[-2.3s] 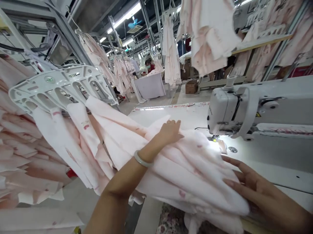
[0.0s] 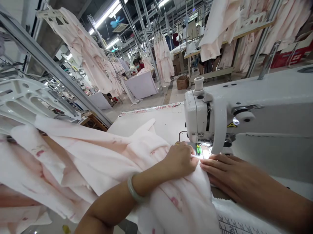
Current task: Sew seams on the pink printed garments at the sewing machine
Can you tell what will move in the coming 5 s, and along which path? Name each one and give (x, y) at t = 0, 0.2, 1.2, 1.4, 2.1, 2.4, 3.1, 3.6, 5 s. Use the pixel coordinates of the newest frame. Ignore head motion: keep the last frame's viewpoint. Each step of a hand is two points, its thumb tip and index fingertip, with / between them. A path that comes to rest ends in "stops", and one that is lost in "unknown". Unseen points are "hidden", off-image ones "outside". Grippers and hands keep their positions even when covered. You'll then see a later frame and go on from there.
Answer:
pink printed garment: (144, 162) (141, 161) (141, 157) (139, 157) (139, 166) (140, 167) (138, 160) (140, 169) (140, 163)
left hand: (195, 159)/(192, 160) (194, 159)/(192, 159) (192, 149)/(192, 151) (190, 150)/(192, 151) (194, 174)/(200, 176) (197, 179)/(205, 181) (198, 168)/(203, 169) (194, 194)/(200, 180) (195, 173)/(201, 173)
right hand: (210, 173)/(202, 172) (211, 172)/(202, 173) (209, 164)/(202, 164) unknown

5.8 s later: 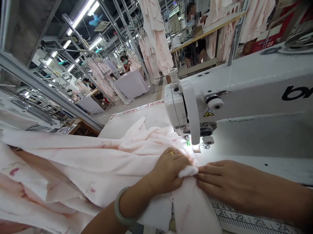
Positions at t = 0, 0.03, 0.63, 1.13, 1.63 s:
pink printed garment: (133, 164) (133, 164) (134, 158) (134, 158) (138, 160)
left hand: (184, 171)/(190, 170) (185, 172)/(191, 171) (185, 162)/(192, 161) (188, 155)/(187, 161) (183, 168)/(194, 158)
right hand: (204, 182)/(197, 191) (204, 182)/(197, 192) (203, 170)/(193, 174) (201, 171)/(191, 179) (203, 158)/(194, 159)

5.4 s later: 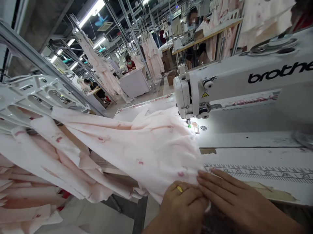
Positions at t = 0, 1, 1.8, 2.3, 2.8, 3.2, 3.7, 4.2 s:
pink printed garment: (149, 150) (152, 139) (152, 139) (154, 136) (153, 133) (154, 133) (151, 126) (151, 127)
left hand: (206, 207)/(210, 210) (191, 139)/(189, 144) (189, 139)/(193, 132) (190, 141)/(194, 133) (188, 141)/(193, 134) (190, 142)/(195, 136) (186, 132)/(187, 134) (188, 141)/(185, 144)

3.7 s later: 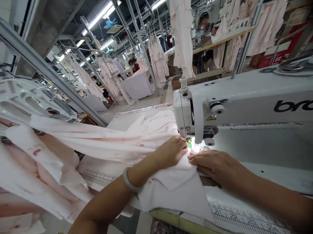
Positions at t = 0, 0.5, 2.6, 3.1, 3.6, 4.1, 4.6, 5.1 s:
left hand: (185, 150)/(186, 153) (186, 164)/(183, 167) (189, 164)/(192, 159) (188, 157)/(189, 157) (173, 154)/(186, 151) (193, 170)/(187, 172) (178, 167)/(186, 163) (190, 164)/(189, 167)

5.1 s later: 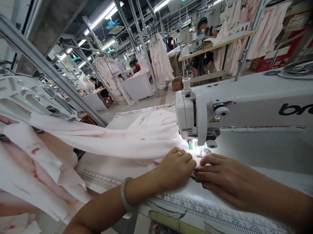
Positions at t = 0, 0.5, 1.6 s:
left hand: (190, 166)/(189, 169) (186, 162)/(188, 163) (190, 171)/(194, 171)
right hand: (202, 182)/(195, 186) (203, 178)/(191, 182) (204, 172)/(195, 171)

